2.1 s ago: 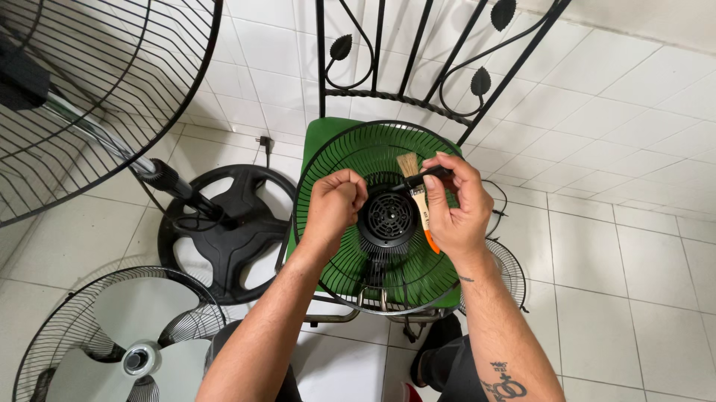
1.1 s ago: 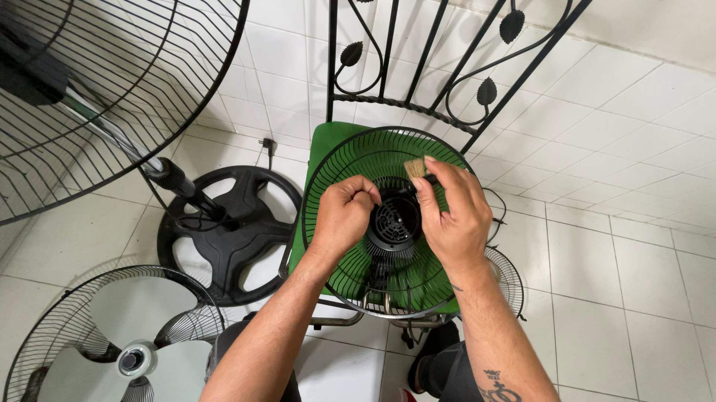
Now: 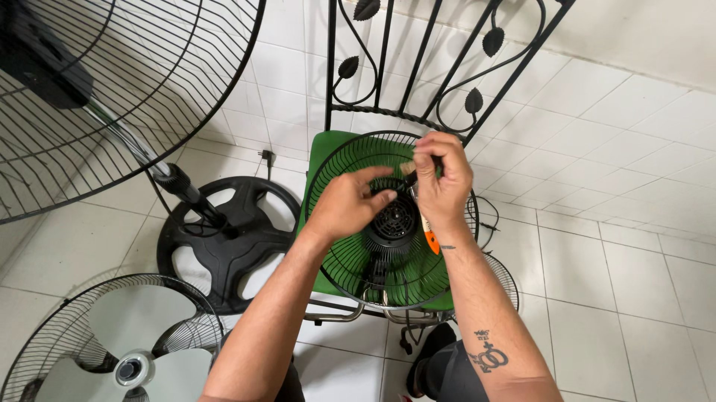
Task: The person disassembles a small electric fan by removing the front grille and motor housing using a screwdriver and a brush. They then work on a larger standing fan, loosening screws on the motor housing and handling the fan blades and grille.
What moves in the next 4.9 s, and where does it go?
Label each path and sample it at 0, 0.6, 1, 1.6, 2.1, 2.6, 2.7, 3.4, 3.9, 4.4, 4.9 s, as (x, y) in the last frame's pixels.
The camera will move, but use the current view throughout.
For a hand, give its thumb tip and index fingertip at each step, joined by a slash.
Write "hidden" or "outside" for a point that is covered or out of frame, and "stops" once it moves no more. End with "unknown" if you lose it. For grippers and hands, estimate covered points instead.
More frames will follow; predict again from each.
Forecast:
left hand: (394, 197)/(387, 171) (405, 187)/(401, 173) (407, 184)/(400, 172) (405, 185)/(402, 165) (409, 187)/(405, 170) (402, 192)/(399, 165) (411, 187)/(407, 162) (409, 190)/(393, 173) (404, 190)/(399, 170) (416, 183)/(414, 157) (380, 185)/(389, 180)
right hand: (415, 149)/(418, 147) (403, 167)/(412, 150) (399, 178)/(400, 150) (417, 170)/(410, 154) (410, 174)/(407, 158) (421, 164)/(419, 155) (424, 165)/(421, 155) (408, 166)/(413, 151) (412, 166)/(415, 148) (418, 163)/(419, 140) (411, 169)/(416, 150)

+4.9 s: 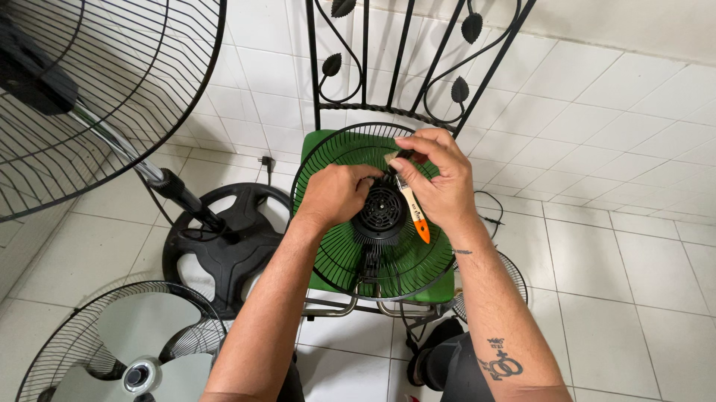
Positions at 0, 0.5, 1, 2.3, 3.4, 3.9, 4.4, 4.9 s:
black-handled screwdriver: (397, 162) (400, 161) (409, 158) (443, 160) (440, 161) stops
left hand: (370, 181)/(379, 175) (371, 182)/(374, 174) (371, 183)/(379, 177) (372, 187)/(373, 184) (372, 179)/(379, 179) (377, 189)/(362, 178) (374, 184)/(382, 180) (373, 184)/(381, 178)
right hand: (395, 161)/(398, 141) (410, 152)/(410, 130) (415, 154)/(424, 125) (461, 150)/(471, 136) (458, 149)/(466, 135) stops

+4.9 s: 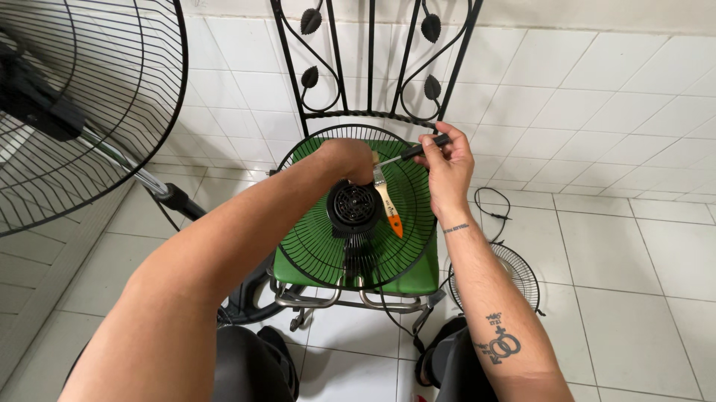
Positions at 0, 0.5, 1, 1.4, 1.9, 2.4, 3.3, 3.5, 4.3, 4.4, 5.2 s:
black-handled screwdriver: (413, 152) (413, 152) (415, 151) (414, 151) (421, 156) (424, 168) (423, 167) (423, 167) (429, 169) (430, 170) (442, 193)
small black wire fan grille with open center ring: (354, 204) (354, 204) (354, 204) (354, 204) (354, 204) (354, 202) (352, 200) (351, 200) (351, 188) stops
left hand: (356, 177)/(366, 172) (352, 182)/(373, 155) (358, 179)/(354, 176) (351, 180)/(365, 166) (358, 174)/(351, 176) (347, 178)/(347, 176) (348, 176)/(344, 176) (346, 174)/(347, 178) (344, 159)/(341, 159) (343, 159)/(338, 160) (334, 137)/(346, 140)
right hand: (427, 138)/(435, 124) (429, 139)/(437, 126) (427, 140)/(436, 127) (427, 139)/(437, 127) (433, 134)/(442, 121) (414, 171)/(409, 161) (413, 171)/(413, 164) (413, 172)/(414, 166) (417, 166)/(405, 163) (415, 165)/(407, 165) (420, 164)/(413, 164)

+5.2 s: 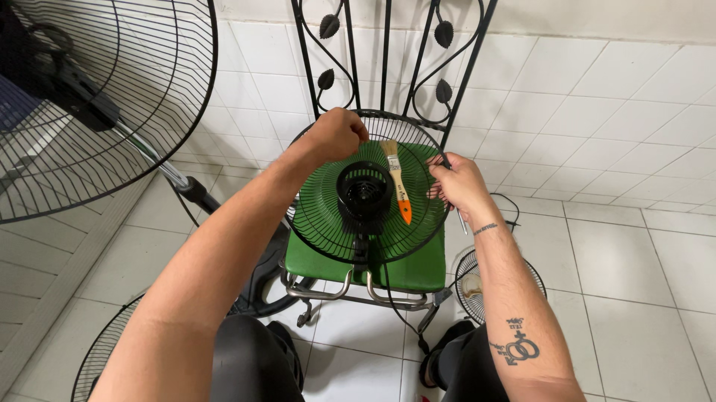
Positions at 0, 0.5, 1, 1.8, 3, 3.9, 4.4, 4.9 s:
black-handled screwdriver: (453, 195) (455, 200) (457, 203) (534, 206) (562, 211) (544, 219) (573, 225) (612, 261)
paintbrush with orange-tipped handle: (397, 181) (397, 181) (397, 181) (459, 177) (491, 181) (489, 192) (541, 208) (621, 226)
small black wire fan grille with open center ring: (366, 185) (363, 191) (364, 192) (434, 185) (466, 193) (439, 203) (463, 204) (506, 227)
left hand: (350, 139)/(362, 142) (364, 163)/(366, 158) (364, 154)/(368, 152) (341, 169)/(345, 157) (364, 177)/(369, 178) (430, 156)/(433, 155) (492, 207)/(507, 203) (555, 223)/(564, 218)
right hand: (432, 167)/(426, 166) (431, 170)/(424, 167) (431, 170)/(424, 168) (504, 167)/(496, 166) (531, 178)/(523, 175) (513, 180)/(504, 177) (542, 186)/(534, 185) (589, 220)/(581, 218)

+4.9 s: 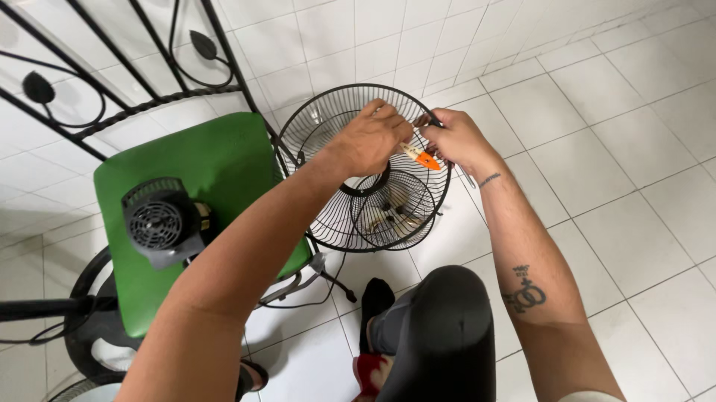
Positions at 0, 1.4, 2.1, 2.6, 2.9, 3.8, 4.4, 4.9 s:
black-handled screwdriver: (456, 162) (461, 214) (461, 197) (400, 147) (306, 162) hidden hidden hidden
paintbrush with orange-tipped handle: (411, 151) (391, 196) (393, 188) (363, 139) (233, 161) (217, 210) (233, 190) (250, 189)
small black wire fan grille with open center ring: (364, 169) (416, 194) (411, 206) stops
left hand: (394, 150)/(401, 141) (397, 195)/(393, 196) (400, 191)/(395, 189) (370, 145)/(370, 143) (242, 172)/(256, 173) (185, 234)/(153, 206) (200, 236)/(171, 197) (196, 231)/(173, 195)
right hand: (425, 131)/(419, 131) (454, 202)/(455, 204) (452, 184)/(455, 183) (377, 129)/(371, 126) (289, 131)/(286, 124) (231, 208)/(232, 197) (246, 188)/(250, 185) (245, 184)/(257, 183)

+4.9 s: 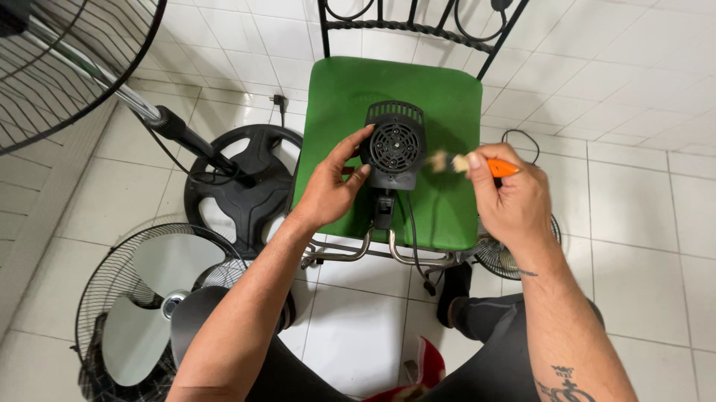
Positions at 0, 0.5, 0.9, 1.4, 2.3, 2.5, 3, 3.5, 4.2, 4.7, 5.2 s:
paintbrush with orange-tipped handle: (468, 164) (473, 164) (466, 169) (463, 178) (431, 182) (419, 167) (404, 172) (390, 178) (367, 137) (443, 111) (426, 89)
left hand: (368, 170)/(371, 126) (378, 181)/(367, 126) (373, 173)/(368, 125) (362, 162)/(363, 127) (373, 179)/(358, 119) (385, 186)/(350, 117) (389, 182)/(363, 127) (376, 185)/(360, 129) (383, 183)/(363, 145) (386, 180)/(360, 136) (385, 179)/(358, 135)
right hand: (472, 157)/(472, 161) (495, 149)/(477, 156) (482, 157)/(468, 160) (477, 166)/(461, 171) (441, 178)/(438, 178) (428, 173)/(428, 164) (405, 161)/(409, 165) (393, 182)/(402, 177) (367, 134)/(377, 133) (444, 88)/(445, 97) (427, 73)/(431, 81)

